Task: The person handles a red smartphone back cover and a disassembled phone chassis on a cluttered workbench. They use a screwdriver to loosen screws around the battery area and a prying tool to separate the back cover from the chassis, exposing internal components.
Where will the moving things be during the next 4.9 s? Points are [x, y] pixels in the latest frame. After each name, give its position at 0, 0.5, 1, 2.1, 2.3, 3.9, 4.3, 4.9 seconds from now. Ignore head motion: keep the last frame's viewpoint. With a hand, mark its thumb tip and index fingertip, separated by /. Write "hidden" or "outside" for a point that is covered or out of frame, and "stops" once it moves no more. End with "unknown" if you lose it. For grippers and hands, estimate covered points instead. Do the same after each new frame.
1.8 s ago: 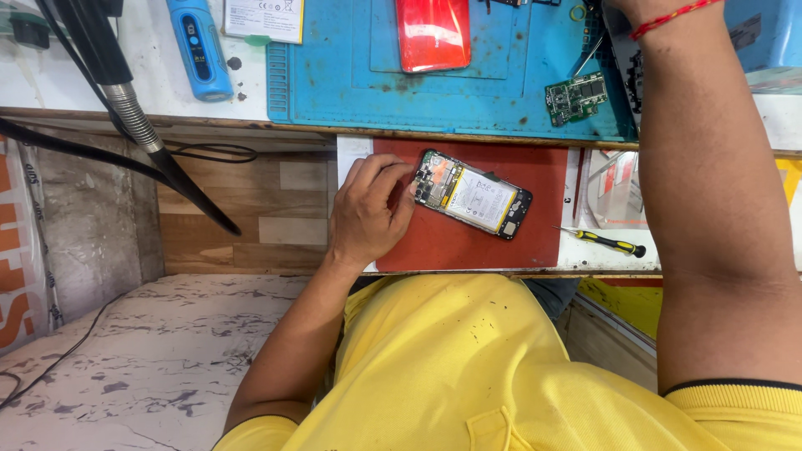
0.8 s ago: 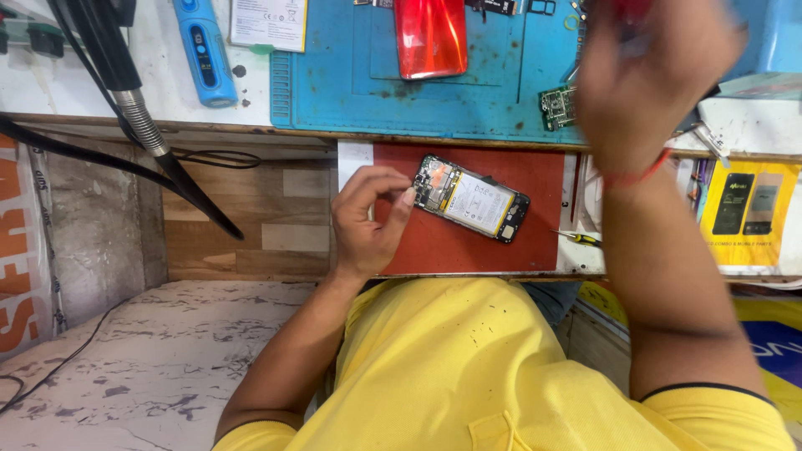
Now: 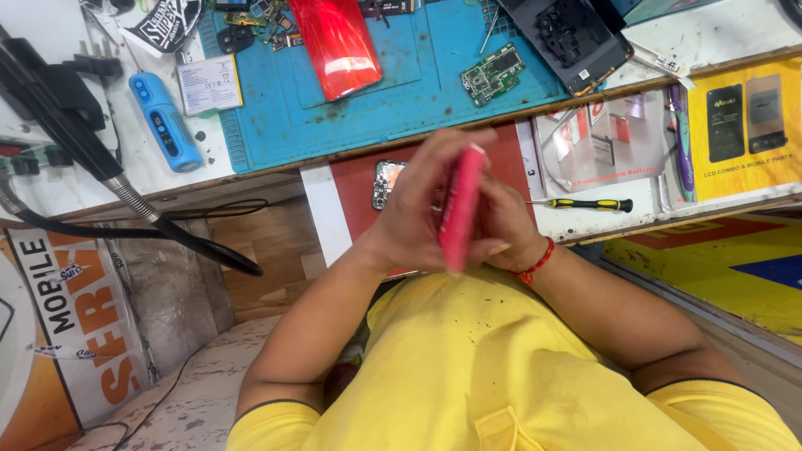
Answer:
opened phone chassis with battery: [391, 183] [391, 183] [391, 183] [391, 183] [391, 183] [391, 183] [396, 202] [397, 204]
pink bubble-wrap pouch: [461, 207] [374, 119] [392, 75] [348, 143] [352, 151] hidden hidden hidden
left hand: [501, 246]/[477, 132] [455, 150]/[413, 78] [457, 109]/[516, 46] [376, 182]/[388, 86] [391, 189]/[402, 92] unknown
right hand: [479, 163]/[443, 160] [520, 154]/[498, 132] [554, 124]/[485, 109] [573, 154]/[584, 135] [553, 159]/[563, 133] [491, 237]/[499, 217] [447, 233]/[444, 175] [441, 248]/[458, 182]

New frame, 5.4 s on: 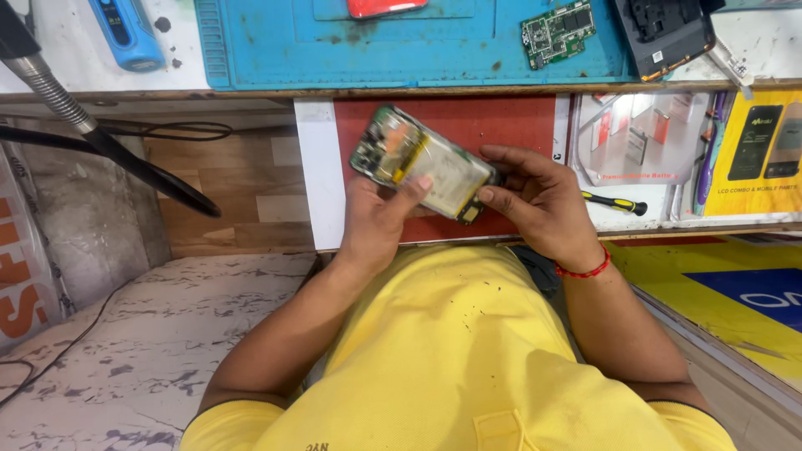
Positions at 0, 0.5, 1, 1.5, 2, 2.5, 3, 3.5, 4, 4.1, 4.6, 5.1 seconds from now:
opened phone chassis with battery: [422, 164] [424, 171] [426, 155] [434, 150] [434, 156] [432, 157] [432, 156] [432, 157] [434, 156] [434, 157] [438, 159] [452, 158]
yellow and black screwdriver: [609, 202] [609, 202] [584, 197] [603, 168] [557, 154] [541, 145] [509, 137] [505, 131] [512, 129] [514, 129] [522, 126] [561, 136]
left hand: [426, 182]/[431, 168] [420, 180]/[425, 168] [413, 183]/[413, 160] [456, 221]/[453, 196] [472, 202]/[474, 152] [470, 200]/[473, 148] [472, 199]/[473, 148] [470, 200]/[472, 145] [471, 199]/[474, 145] [471, 199]/[473, 145] [482, 166]/[484, 129] [479, 157]/[477, 142]
right hand: [487, 193]/[483, 153] [506, 175]/[504, 155] [581, 207]/[584, 194] [603, 187]/[605, 172] [551, 161]/[561, 156] [535, 153]/[548, 149] [534, 147]/[533, 136] [515, 131]/[520, 117] [512, 136]/[520, 115] [509, 136]/[522, 111] [515, 141]/[519, 117] [529, 147]/[525, 128]

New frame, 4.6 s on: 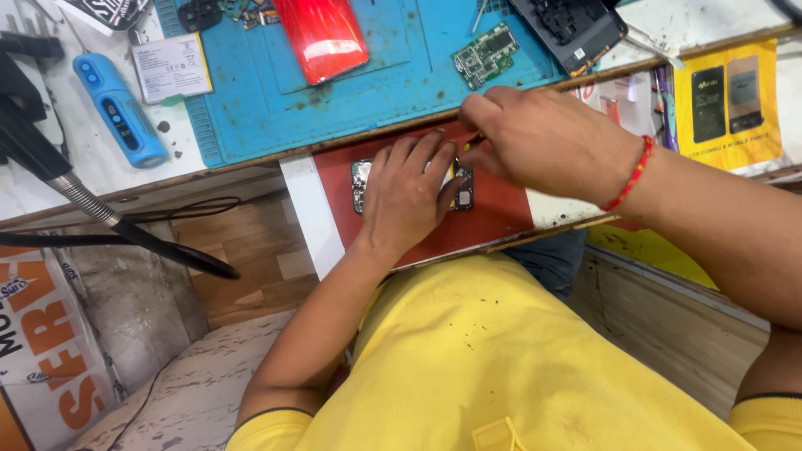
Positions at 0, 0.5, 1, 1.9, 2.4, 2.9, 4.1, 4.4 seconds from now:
opened phone chassis with battery: [412, 184] [426, 181] [437, 185] [453, 191] [453, 191] [453, 191] [414, 191] [408, 186]
yellow and black screwdriver: [471, 143] [503, 147] [533, 151] [562, 192] [568, 195] [576, 190] [488, 166] [485, 162]
left hand: [460, 181]/[453, 148] [456, 173]/[451, 160] [454, 173]/[453, 164] [447, 167]/[446, 164] [473, 158]/[468, 150] [543, 41]/[544, 33] [467, 219]/[452, 176] [464, 214]/[449, 181]
right hand: [479, 153]/[479, 132] [494, 157]/[486, 140] [529, 157]/[543, 144] [555, 198]/[579, 194] [563, 199]/[587, 198] [572, 195]/[599, 195] [514, 174]/[514, 160] [515, 171]/[507, 153]

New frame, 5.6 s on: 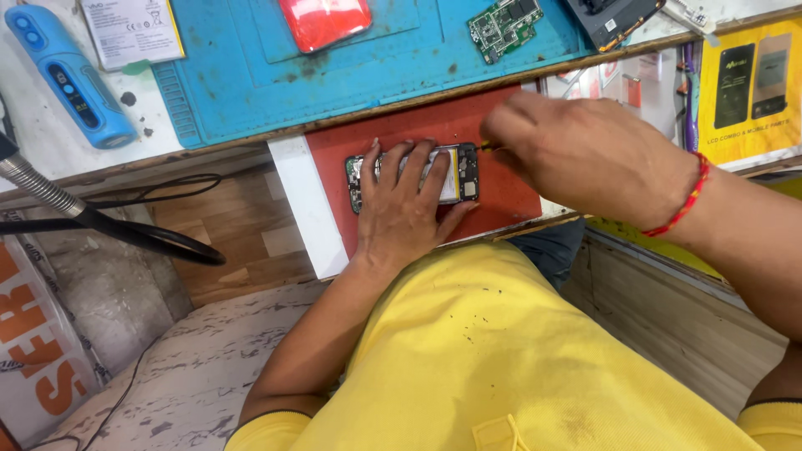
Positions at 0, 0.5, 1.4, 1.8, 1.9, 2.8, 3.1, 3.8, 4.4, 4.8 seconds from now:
opened phone chassis with battery: [412, 177] [414, 178] [465, 181] [465, 181] [465, 181] [465, 181] [465, 181] [434, 170] [453, 164] [436, 172]
yellow and black screwdriver: [491, 145] [494, 150] [576, 170] [578, 167] [578, 168] [566, 158] [577, 155] [575, 154] [666, 174] [509, 226]
left hand: [470, 204]/[441, 155] [470, 205]/[441, 155] [455, 150]/[453, 150] [458, 150]/[457, 149] [462, 160]/[457, 151] [496, 94]/[502, 85] [535, 27]/outside [437, 194]/[434, 152] [438, 178]/[449, 142] [438, 177]/[443, 129]
right hand: [512, 154]/[512, 140] [526, 159]/[512, 152] [573, 178]/[593, 172] [576, 176]/[595, 172] [576, 176]/[597, 173] [562, 165]/[587, 169] [574, 162]/[595, 164] [572, 156]/[591, 161] [663, 158]/[715, 141] [500, 231]/[515, 222]

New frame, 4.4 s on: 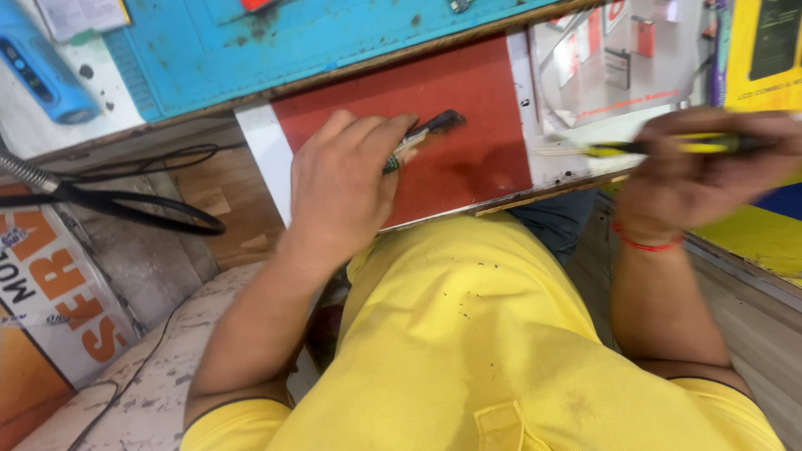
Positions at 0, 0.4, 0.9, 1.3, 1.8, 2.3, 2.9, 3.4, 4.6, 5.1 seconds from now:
opened phone chassis with battery: [403, 144] [398, 151] [394, 154] [396, 153] [396, 146] [395, 147] [391, 149] [387, 152] [391, 155] [392, 160]
yellow and black screwdriver: [664, 145] [488, 207] [472, 202] outside [555, 116] [528, 111] [484, 105] [464, 113] [460, 128] [523, 108]
left hand: [401, 158]/[409, 117] [409, 155]/[413, 102] [394, 157]/[374, 126] [400, 170]/[371, 136] [430, 180]/[431, 149] [433, 183]/[434, 154] [430, 182]/[431, 153] [430, 184]/[430, 156] [432, 178]/[419, 133] [450, 141]/[448, 128]
right hand: [660, 126]/[726, 103] [477, 213]/[496, 203] [475, 214]/[495, 205] outside [543, 121]/[569, 96] [515, 120]/[572, 109] [471, 125]/[478, 102] [483, 126]/[489, 103] [485, 135]/[481, 119] [532, 125]/[538, 105]

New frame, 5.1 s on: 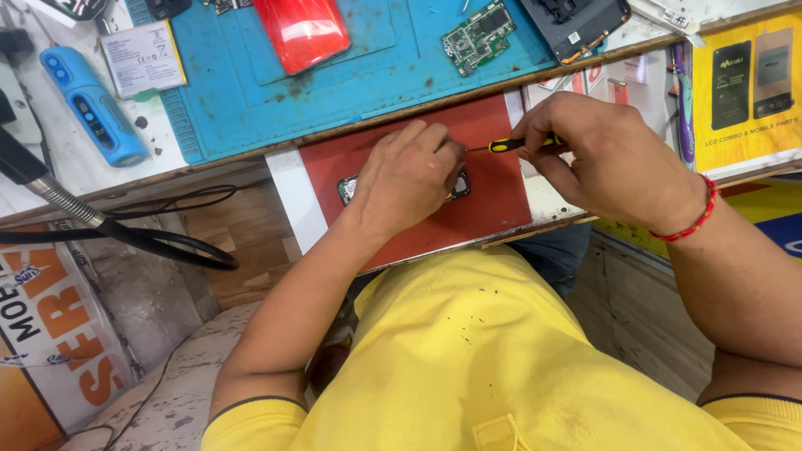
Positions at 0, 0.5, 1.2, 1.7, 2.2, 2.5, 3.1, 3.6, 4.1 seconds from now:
opened phone chassis with battery: [403, 188] [422, 187] [408, 179] [404, 181] [401, 181] stops
yellow and black screwdriver: [520, 144] [701, 139] [497, 170] [501, 170] [495, 163] [464, 155] [466, 153] [457, 157] [452, 155]
left hand: [454, 172]/[453, 160] [564, 66]/[578, 46] [437, 202]/[425, 172] [437, 203]/[424, 171] [437, 203]/[424, 171] [434, 201]/[422, 171] [432, 203]/[420, 172] [430, 201]/[419, 171] [435, 207]/[417, 170]
right hand: [529, 159]/[534, 142] [683, 140]/[729, 145] [497, 177]/[517, 172] [496, 174]/[513, 172] [487, 167]/[505, 159] [486, 171]/[487, 156] [483, 174]/[479, 154] [480, 156]/[476, 140] [470, 164]/[470, 147]

